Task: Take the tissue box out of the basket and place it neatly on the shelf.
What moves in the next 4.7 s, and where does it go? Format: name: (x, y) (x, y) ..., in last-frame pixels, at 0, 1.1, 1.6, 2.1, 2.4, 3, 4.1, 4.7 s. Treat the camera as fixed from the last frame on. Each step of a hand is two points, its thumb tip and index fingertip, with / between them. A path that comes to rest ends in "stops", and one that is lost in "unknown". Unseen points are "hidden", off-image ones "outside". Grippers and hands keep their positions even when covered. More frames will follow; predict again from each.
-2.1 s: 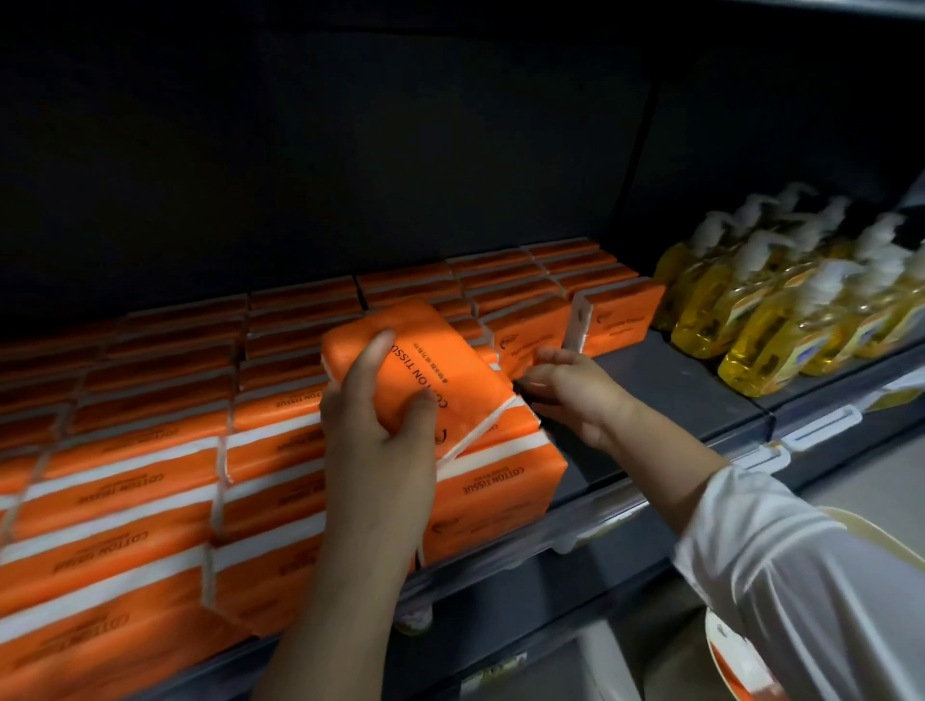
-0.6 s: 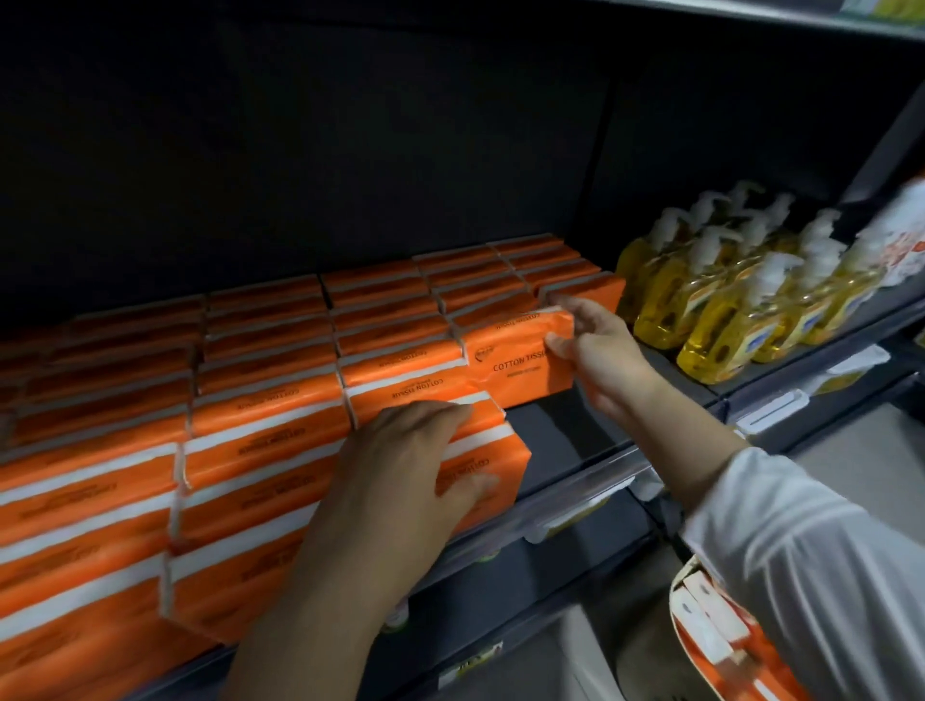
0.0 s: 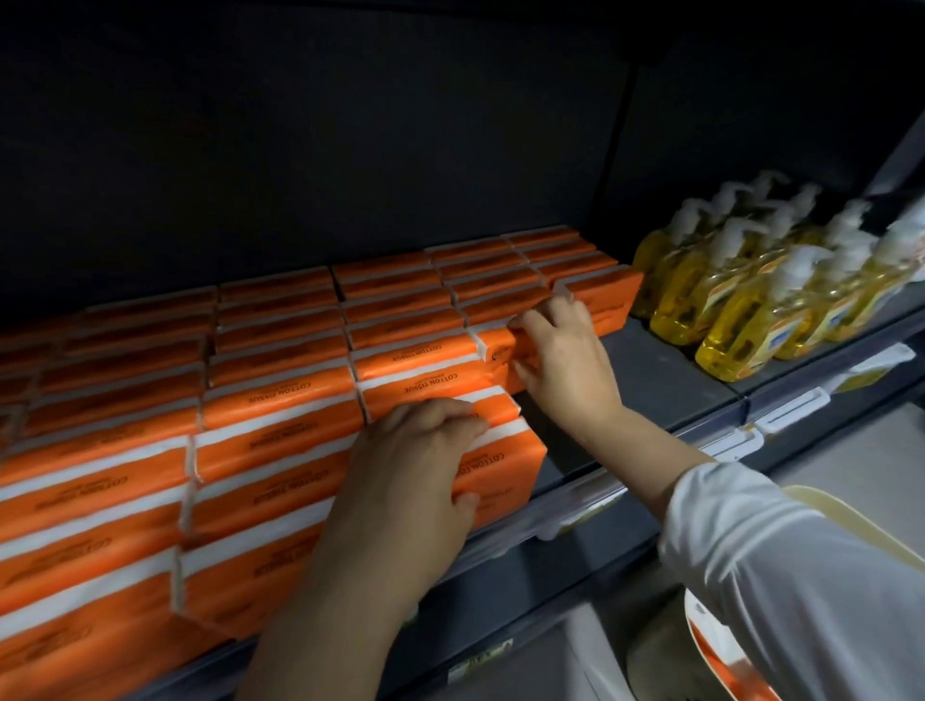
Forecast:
orange tissue pack: hidden (803, 588) (803, 588) (795, 572) (785, 577) (696, 524) (694, 531) (784, 581)
orange tissue pack: hidden hidden hidden hidden hidden (768, 595) (783, 610) (865, 534)
left hand: (492, 466)/(509, 384) (801, 681)/(792, 632) (710, 622)/(706, 590) (733, 603)/(731, 571) (780, 540)/(772, 556) (702, 536)/(674, 495) (696, 537)/(657, 485) (828, 514)/(797, 509)
right hand: (523, 364)/(520, 329) (835, 653)/(832, 623) (831, 634)/(858, 596) (780, 590)/(800, 592) (816, 633)/(827, 583) (757, 642)/(779, 603) (777, 633)/(781, 603) (900, 617)/(862, 533)

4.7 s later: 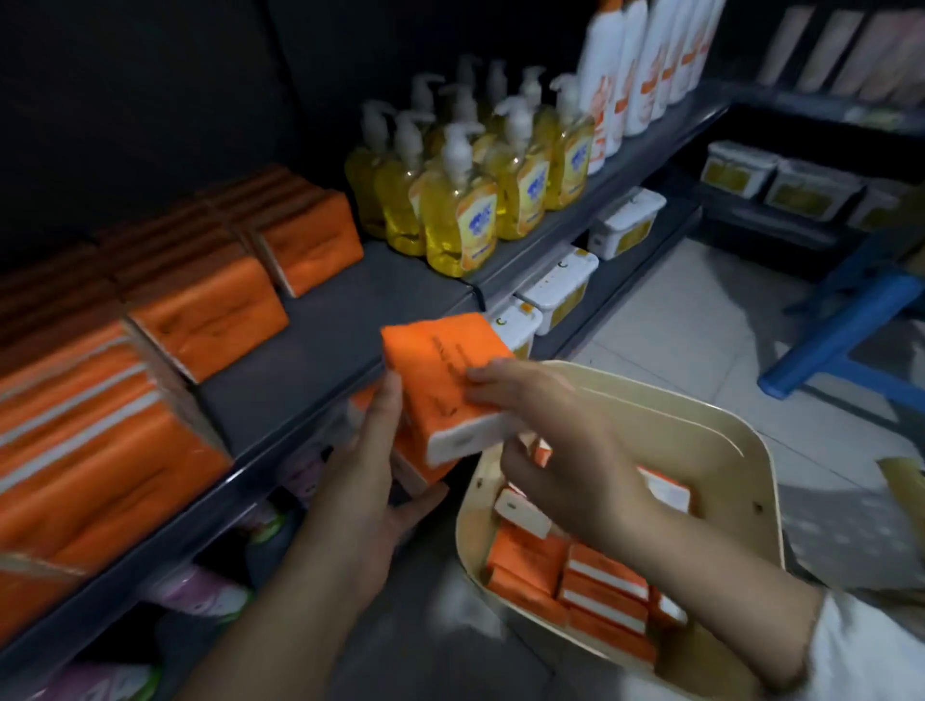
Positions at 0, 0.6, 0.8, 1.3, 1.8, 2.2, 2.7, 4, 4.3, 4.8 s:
orange tissue pack: (405, 448) (161, 403) (212, 422) outside outside outside (226, 384) (316, 373) (274, 362) (253, 353)
orange tissue pack: (448, 383) (285, 419) (275, 496) (323, 390) (227, 331) (235, 326) (209, 310) stops
left hand: (402, 379)/(431, 379) (241, 434)/(266, 449) (278, 511)/(276, 484) outside (66, 471)/outside (52, 448)/outside (186, 478)/(144, 391) (202, 459)/(73, 328) (137, 505)/(114, 405) (170, 463)/(146, 388)
right hand: (522, 436)/(474, 380) (328, 415)/(360, 330) (327, 477)/(274, 347) (375, 368)/(358, 310) (267, 317)/(258, 276) (268, 322)/(273, 267) (313, 320)/(291, 323) (324, 382)/(312, 328) (303, 359)/(231, 321) (296, 365)/(271, 302)

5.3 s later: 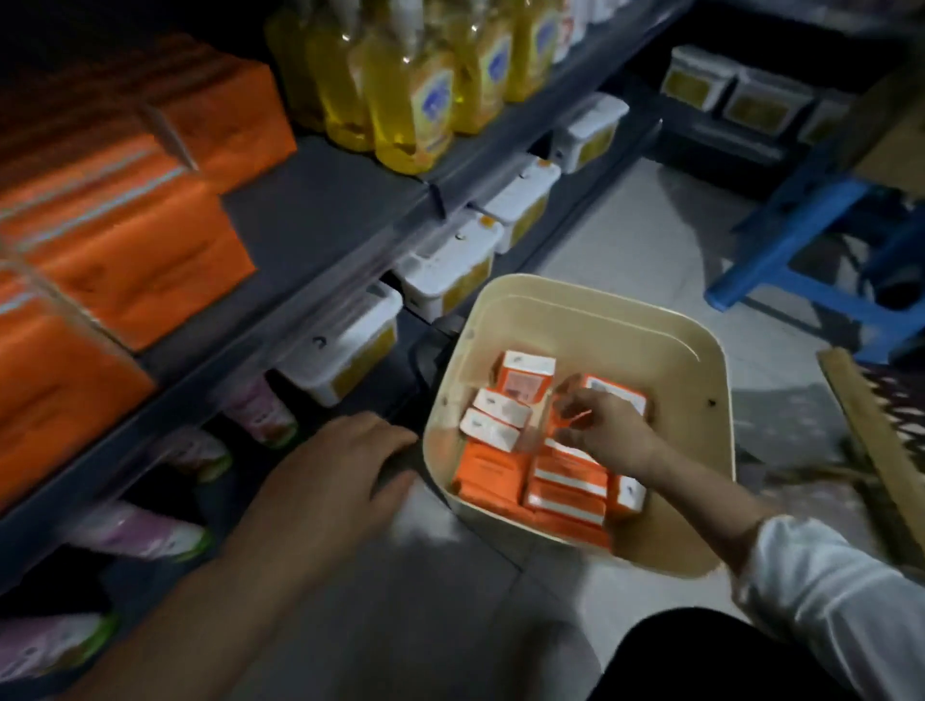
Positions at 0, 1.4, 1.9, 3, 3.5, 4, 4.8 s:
orange tissue pack: (502, 409) (525, 380) (375, 372) (321, 317) (208, 278) (221, 262) (219, 282)
orange tissue pack: (488, 432) (507, 397) (393, 514) outside outside outside (300, 262)
left hand: (419, 464)/(427, 425) (467, 417)/(467, 383) (351, 371)/(404, 380) outside outside outside (126, 246)/(143, 236)
right hand: (555, 438)/(553, 416) (510, 417)/(525, 380) (411, 526)/(373, 405) (315, 339)/(316, 280) (226, 281)/(130, 227) (203, 259)/(124, 190) (343, 232)/(314, 153)

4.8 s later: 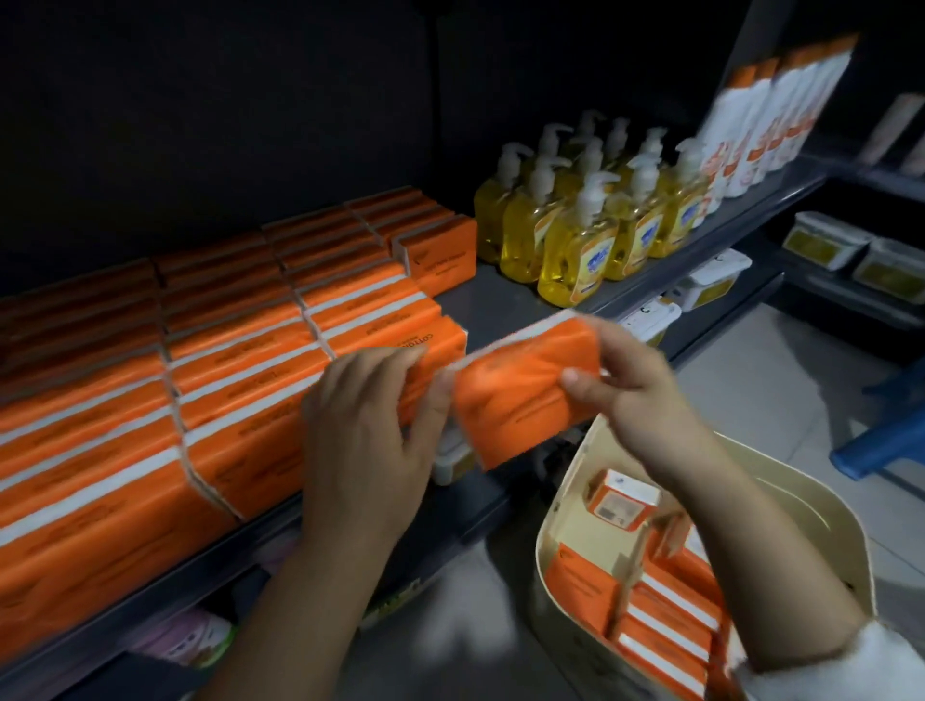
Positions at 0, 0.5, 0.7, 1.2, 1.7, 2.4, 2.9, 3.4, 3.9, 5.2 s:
orange tissue pack: (525, 387) (508, 289) (466, 279) (449, 272) (438, 268) (453, 268) stops
orange tissue pack: hidden hidden hidden hidden hidden hidden hidden (643, 621) (650, 563) (462, 411)
orange tissue pack: hidden hidden hidden hidden hidden hidden hidden (641, 645) (639, 608) (369, 412)
left hand: (443, 367)/(425, 351) (429, 413)/(388, 343) (408, 417)/(387, 342) (401, 404)/(383, 337) (408, 416)/(389, 342) (574, 492)/(567, 455) (594, 556)/(594, 524) (590, 555)/(591, 526) (610, 559)/(610, 524) (474, 457)/(389, 368)
right hand: (550, 368)/(551, 318) (534, 277)/(531, 252) (492, 267)/(487, 236) (447, 283)/(497, 229) (446, 280)/(440, 237) (608, 498)/(601, 463) (615, 615)/(614, 572) (652, 661)/(650, 602) (653, 584)/(661, 572) (425, 520)/(514, 332)

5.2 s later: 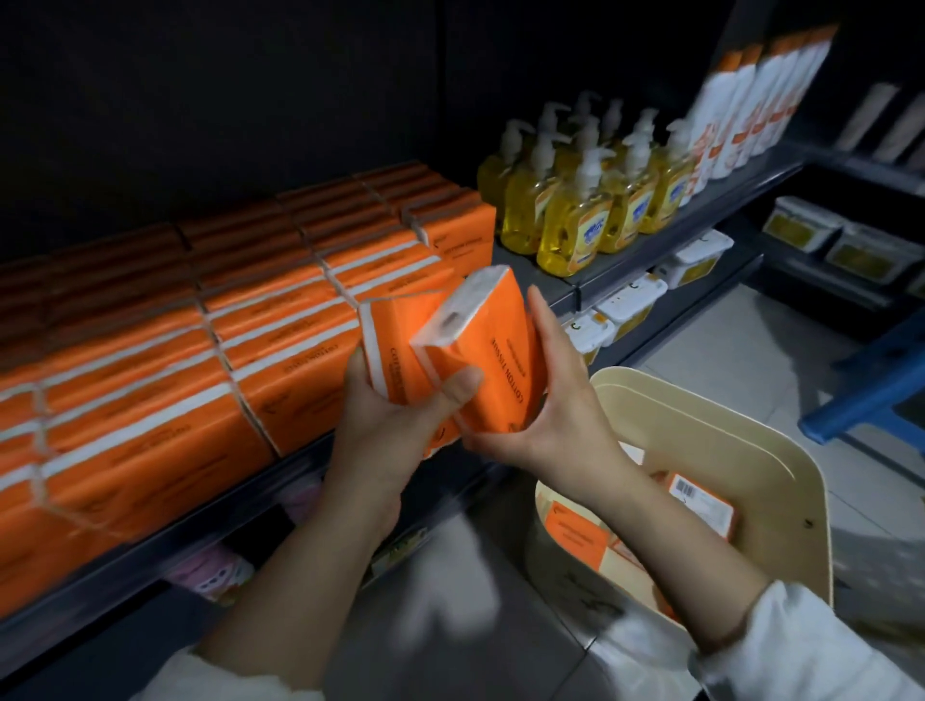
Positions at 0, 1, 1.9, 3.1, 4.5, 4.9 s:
orange tissue pack: (484, 347) (503, 248) (469, 229) stops
orange tissue pack: (405, 347) (337, 264) (382, 247) (500, 277) (483, 275) (483, 275)
left hand: (499, 376)/(416, 315) (346, 279)/(306, 255) (385, 265)/(365, 233) (401, 371)/(399, 315) (574, 482)/(578, 456) (584, 496)/(586, 469)
right hand: (452, 440)/(527, 281) (488, 225)/(484, 245) (484, 169)/(487, 170) (528, 273)/(515, 251) (633, 577)/(624, 549) (633, 627)/(622, 580)

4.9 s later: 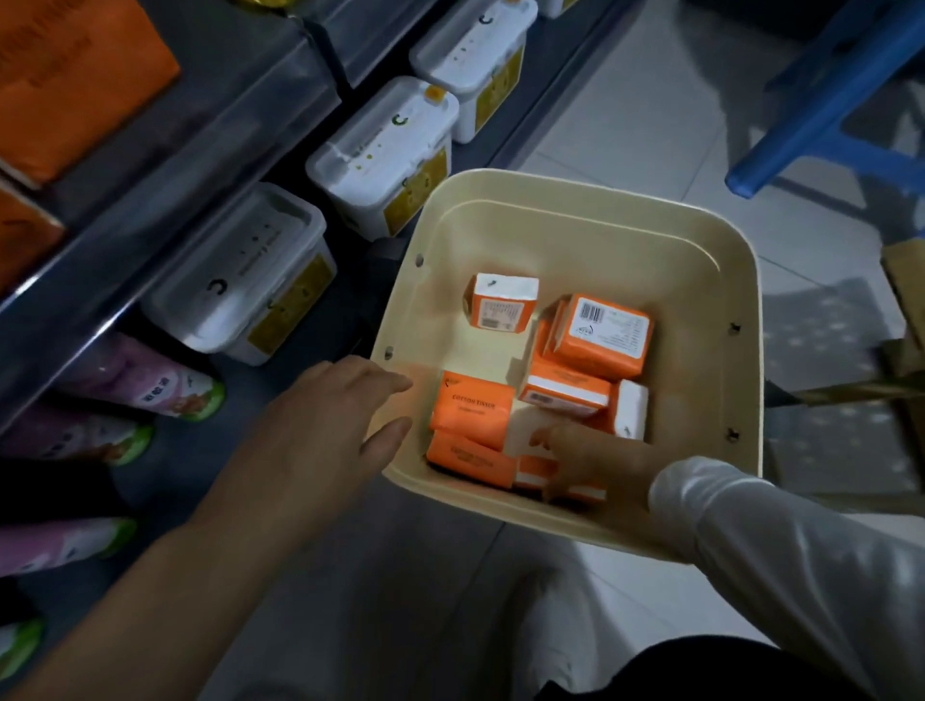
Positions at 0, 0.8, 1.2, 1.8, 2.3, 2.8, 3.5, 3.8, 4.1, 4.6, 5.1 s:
orange tissue pack: (556, 480) (501, 388) (433, 342) (374, 331) (341, 333) outside hidden hidden hidden hidden hidden
orange tissue pack: (564, 390) (564, 390) (564, 390) (559, 386) (530, 356) outside hidden hidden hidden outside outside
left hand: (411, 413)/(415, 364) (493, 405)/(454, 276) (440, 352)/(379, 312) (376, 323)/(312, 300) (340, 313)/(261, 285) (74, 341)/(49, 256) unknown
right hand: (542, 494)/(530, 440) (517, 375)/(488, 339) (537, 361)/(548, 333) (580, 401)/(562, 360) (553, 362)/(562, 335) (335, 173)/outside unknown

